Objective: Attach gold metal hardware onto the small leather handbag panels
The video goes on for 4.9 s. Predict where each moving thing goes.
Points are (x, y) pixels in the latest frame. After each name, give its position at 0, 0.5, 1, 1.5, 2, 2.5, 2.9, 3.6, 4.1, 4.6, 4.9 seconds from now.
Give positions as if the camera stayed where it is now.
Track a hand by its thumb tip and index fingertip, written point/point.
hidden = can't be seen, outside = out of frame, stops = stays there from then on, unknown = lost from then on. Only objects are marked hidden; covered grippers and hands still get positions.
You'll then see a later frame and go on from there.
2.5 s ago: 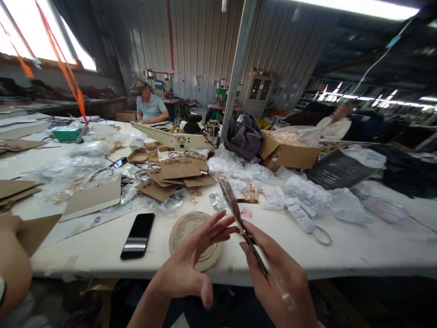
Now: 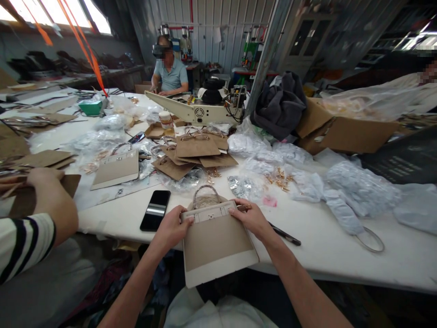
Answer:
small silver lock backing plate: hidden hidden hidden hidden hidden hidden hidden (259, 184) (217, 230) (216, 230) (213, 231)
left hand: (190, 217)/(188, 215) (191, 218)/(189, 215) (189, 218)/(189, 214) (188, 218)/(189, 215) (194, 217)/(189, 214) (194, 216)/(189, 214) (191, 218)/(191, 213) (189, 216)/(190, 207) (205, 219)/(209, 211) (201, 220)/(208, 216) (203, 220)/(207, 217)
right hand: (230, 210)/(228, 203) (229, 211)/(227, 202) (229, 209)/(227, 202) (229, 210)/(227, 203) (231, 209)/(228, 198) (261, 187)/(255, 188) (252, 186)/(250, 187) (260, 184)/(258, 184) (220, 234)/(214, 235) (218, 234)/(213, 234) (217, 233)/(212, 231)

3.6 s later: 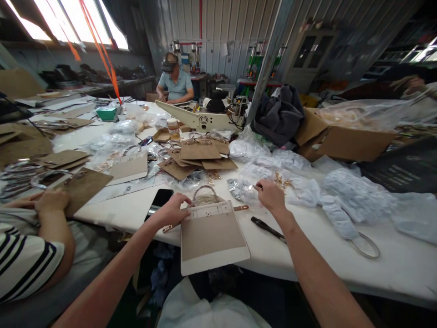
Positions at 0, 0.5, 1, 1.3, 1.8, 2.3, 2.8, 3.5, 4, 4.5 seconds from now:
black metal hand tool: (270, 230) (270, 230) (270, 230) (270, 230) (270, 230) (270, 230) (270, 230) (270, 230) (268, 227) (231, 206)
small silver lock backing plate: (257, 187) (215, 225) (213, 225) (211, 226) (208, 211) (208, 212) (207, 214) stops
left hand: (190, 212)/(191, 205) (204, 216)/(209, 209) (201, 216)/(207, 213) (202, 216)/(206, 214) (203, 215)/(205, 213) (202, 214)/(206, 214) (203, 216)/(205, 214) (205, 216)/(206, 213) stops
right hand: (258, 187)/(256, 187) (217, 229)/(212, 229) (216, 229)/(211, 229) (214, 228)/(209, 226) (214, 213)/(208, 215) (211, 211)/(206, 213) (215, 220)/(205, 220) (218, 226)/(206, 218) (257, 223)/(261, 220) (231, 189)/(235, 208)

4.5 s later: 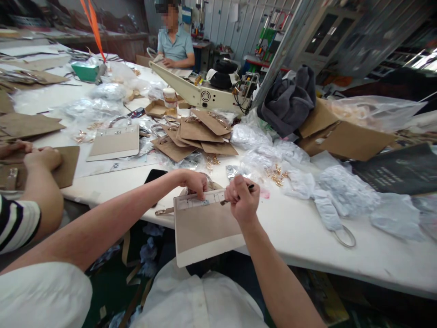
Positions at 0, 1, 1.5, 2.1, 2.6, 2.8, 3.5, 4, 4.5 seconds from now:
black metal hand tool: (238, 195) (224, 198) (221, 197) (215, 197) (217, 198) (218, 198) (204, 189) (217, 199) (210, 192)
right hand: (239, 176)/(239, 197) (225, 185)/(219, 197) (222, 184)/(221, 203) (215, 182)/(218, 203) unknown

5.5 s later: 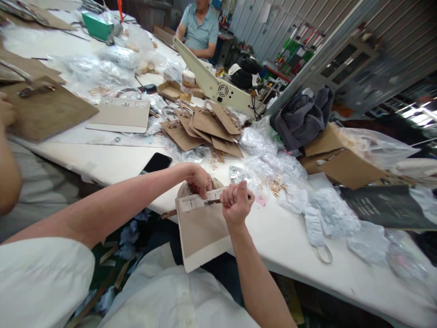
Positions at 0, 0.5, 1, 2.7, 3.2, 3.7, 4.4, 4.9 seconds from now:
beige and brown handbag panel with handle: (208, 227) (207, 227) (206, 225) (207, 228) (206, 230) (210, 228) (219, 246) (209, 224)
black metal hand tool: (229, 200) (225, 195) (211, 186) (214, 188) (233, 203) (263, 209) hidden hidden
small silver lock backing plate: (207, 202) (208, 204) (206, 202) (206, 202) (207, 204) (212, 202) (213, 221) (210, 198)
left hand: (204, 204)/(205, 201) (205, 203)/(205, 197) (206, 202)/(203, 193) (208, 199)/(206, 194) (212, 202)/(207, 199) (211, 208)/(211, 203) (202, 228)/(200, 219) (207, 195)/(204, 191)
right hand: (244, 180)/(237, 202) (229, 169)/(228, 194) (217, 151)/(221, 175) (214, 156)/(218, 182) (254, 178)/(241, 202) (253, 200)/(257, 212) (243, 218)/(230, 217) (231, 197)/(227, 196)

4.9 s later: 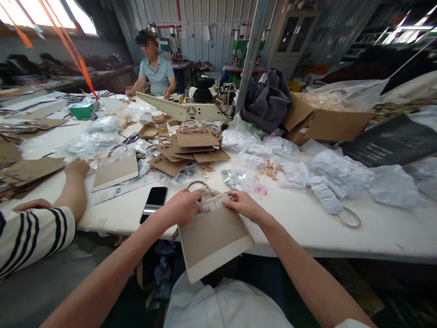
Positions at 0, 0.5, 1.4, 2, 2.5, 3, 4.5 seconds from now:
beige and brown handbag panel with handle: (213, 235) (210, 230) (207, 229) (205, 233) (214, 224) (206, 226) (207, 233)
left hand: (203, 209)/(200, 206) (187, 216)/(185, 203) (187, 212)/(184, 199) (187, 211)/(185, 199) unknown
right hand: (222, 203)/(221, 202) (221, 201)/(222, 202) (220, 201)/(220, 197) (220, 202)/(219, 191) (220, 201)/(219, 188) (280, 176)/(278, 176) (264, 170)/(263, 168)

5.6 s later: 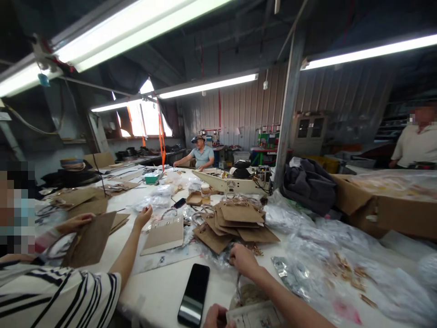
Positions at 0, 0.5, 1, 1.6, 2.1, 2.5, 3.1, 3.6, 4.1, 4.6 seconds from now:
beige and brown handbag panel with handle: (258, 320) outside outside outside outside outside outside outside stops
small metal strap fitting: hidden hidden hidden hidden (247, 265) outside (237, 324) outside stops
left hand: (195, 244)/(195, 242) (233, 314)/(227, 315) (233, 320)/(231, 322) (233, 320)/(230, 322) (234, 322)/(231, 322) outside/(234, 319) outside/(234, 322) (235, 327)/(238, 327) outside/(241, 327) (235, 327)/outside

